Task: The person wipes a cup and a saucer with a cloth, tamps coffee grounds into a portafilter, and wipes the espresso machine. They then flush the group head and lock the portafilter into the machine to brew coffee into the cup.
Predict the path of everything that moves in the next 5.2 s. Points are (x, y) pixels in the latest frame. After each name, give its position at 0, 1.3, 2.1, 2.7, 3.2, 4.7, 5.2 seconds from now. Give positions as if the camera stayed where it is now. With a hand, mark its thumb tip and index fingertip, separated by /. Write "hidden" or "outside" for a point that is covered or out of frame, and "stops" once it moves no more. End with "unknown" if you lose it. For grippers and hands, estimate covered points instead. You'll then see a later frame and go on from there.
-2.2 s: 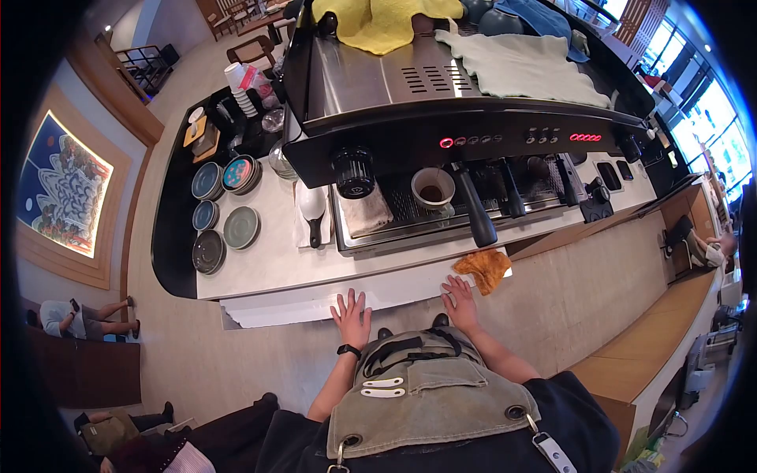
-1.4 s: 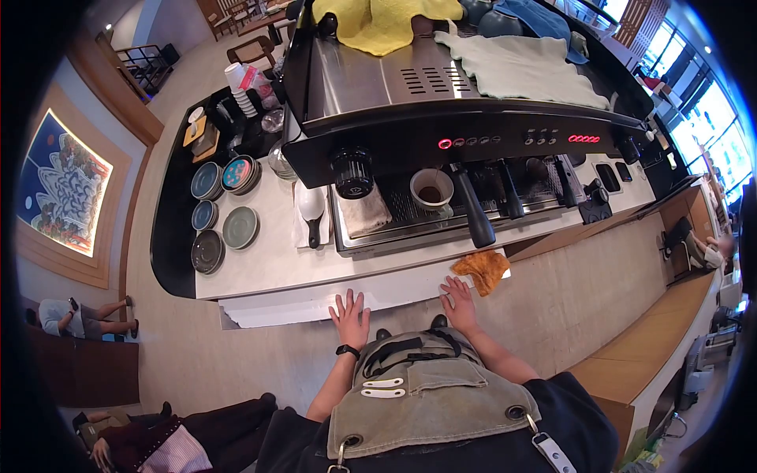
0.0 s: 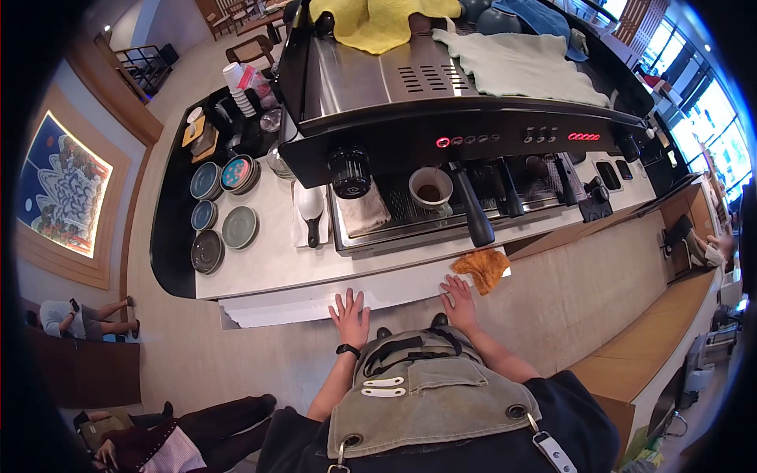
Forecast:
right hand: (443, 297)/(443, 285) (444, 297)/(443, 285) (443, 297)/(443, 285) (453, 269)/(456, 263) (446, 212)/(449, 211) (452, 308)/(443, 294) (452, 306)/(443, 293)

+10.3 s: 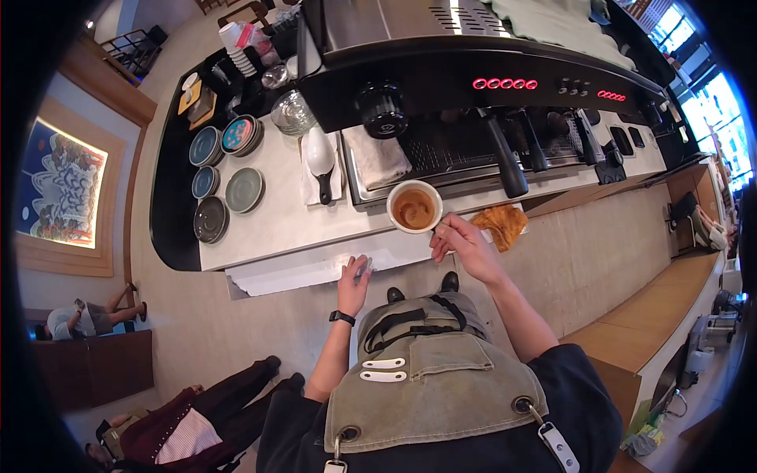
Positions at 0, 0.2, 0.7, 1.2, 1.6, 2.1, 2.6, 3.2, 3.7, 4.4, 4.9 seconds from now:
green ceramic cup with white interior: (414, 207) (392, 220) (308, 249) (272, 227) (261, 219) stops
black-handled portafilter: (503, 154) (503, 154) (503, 154) (503, 154) (503, 154) (459, 143) (467, 160) (482, 176) (562, 206) (645, 156) (633, 149)
left hand: (369, 271)/(365, 259) (357, 274)/(355, 263) (321, 277)/(266, 237) (287, 236)/(245, 217) (277, 225)/(237, 209) (274, 234)/(232, 228) (331, 270)/(339, 266) (399, 262)/(399, 254) (474, 238)/(471, 233) (507, 218)/(499, 215) (482, 250)/(484, 261)
right hand: (441, 228)/(438, 239) (418, 236)/(417, 247) (326, 258)/(333, 265) (395, 237)/(391, 235) (538, 154)/(512, 157) (434, 144)/(448, 144) (437, 184)/(452, 182) (461, 203)/(472, 204) (570, 241)/(568, 234) (646, 163)/(643, 170) (635, 159)/(637, 155)

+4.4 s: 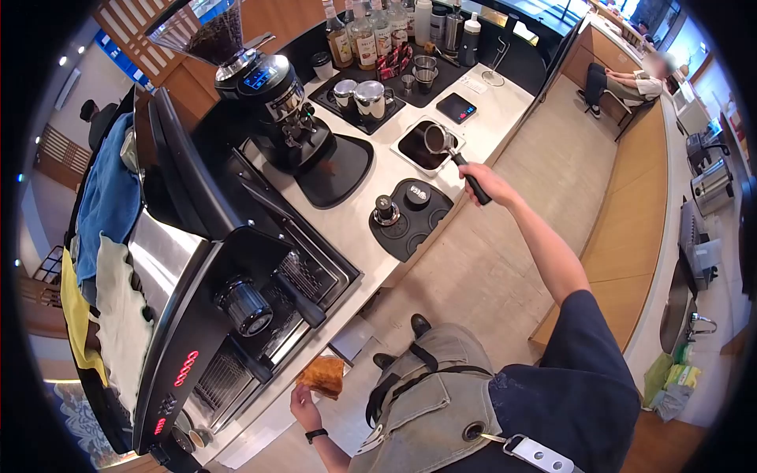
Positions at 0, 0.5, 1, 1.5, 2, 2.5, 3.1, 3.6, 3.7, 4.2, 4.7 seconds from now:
black-handled portafilter: (455, 158) (447, 145) (444, 145) (440, 125) (444, 145) (445, 141) (442, 142) (455, 230) (420, 289) (226, 426) (201, 421)
left hand: (306, 388)/(303, 384) (320, 404)/(331, 407) (359, 407)/(359, 407) (361, 409)/(361, 407) (360, 404)/(360, 403) (357, 403)/(357, 402) (355, 405)/(358, 405) (293, 435)/(299, 437) (245, 448)/(246, 450) (157, 433)/(126, 435) (132, 445)/(109, 422)
right hand: (460, 171)/(464, 181) (456, 158)/(458, 145) (456, 158)/(455, 142) (454, 145)/(454, 127) (457, 159)/(456, 144) (454, 156)/(451, 150) (454, 153)/(456, 139) (459, 251)/(446, 245) (431, 314)/(420, 307) (243, 442)/(240, 437) (202, 430)/(205, 425)

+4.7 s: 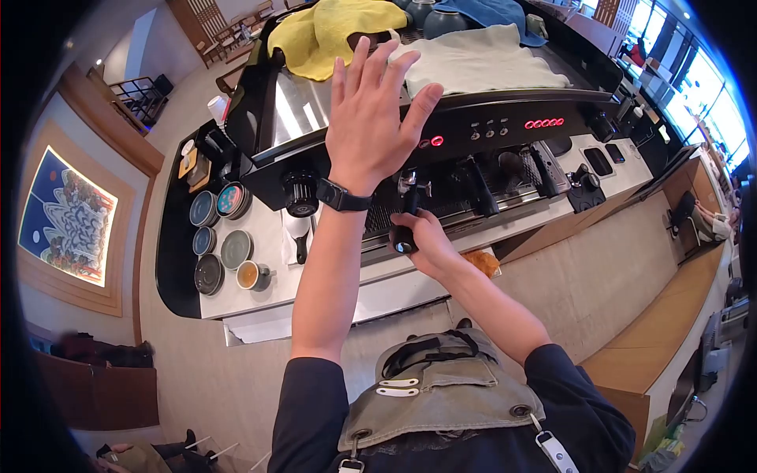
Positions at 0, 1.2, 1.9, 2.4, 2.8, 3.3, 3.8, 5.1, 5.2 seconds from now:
black-handled portafilter: (408, 205) (411, 209) (394, 213) (436, 207) (407, 196) (410, 195) (430, 208) (413, 207) (414, 207)
right hand: (395, 216)/(398, 215) (416, 223)/(403, 219) (399, 209)/(387, 210) (442, 229)/(431, 220) (425, 226)/(427, 195) (425, 225)/(425, 195) (435, 210)/(431, 214) (422, 228)/(405, 216) (422, 228)/(406, 217)

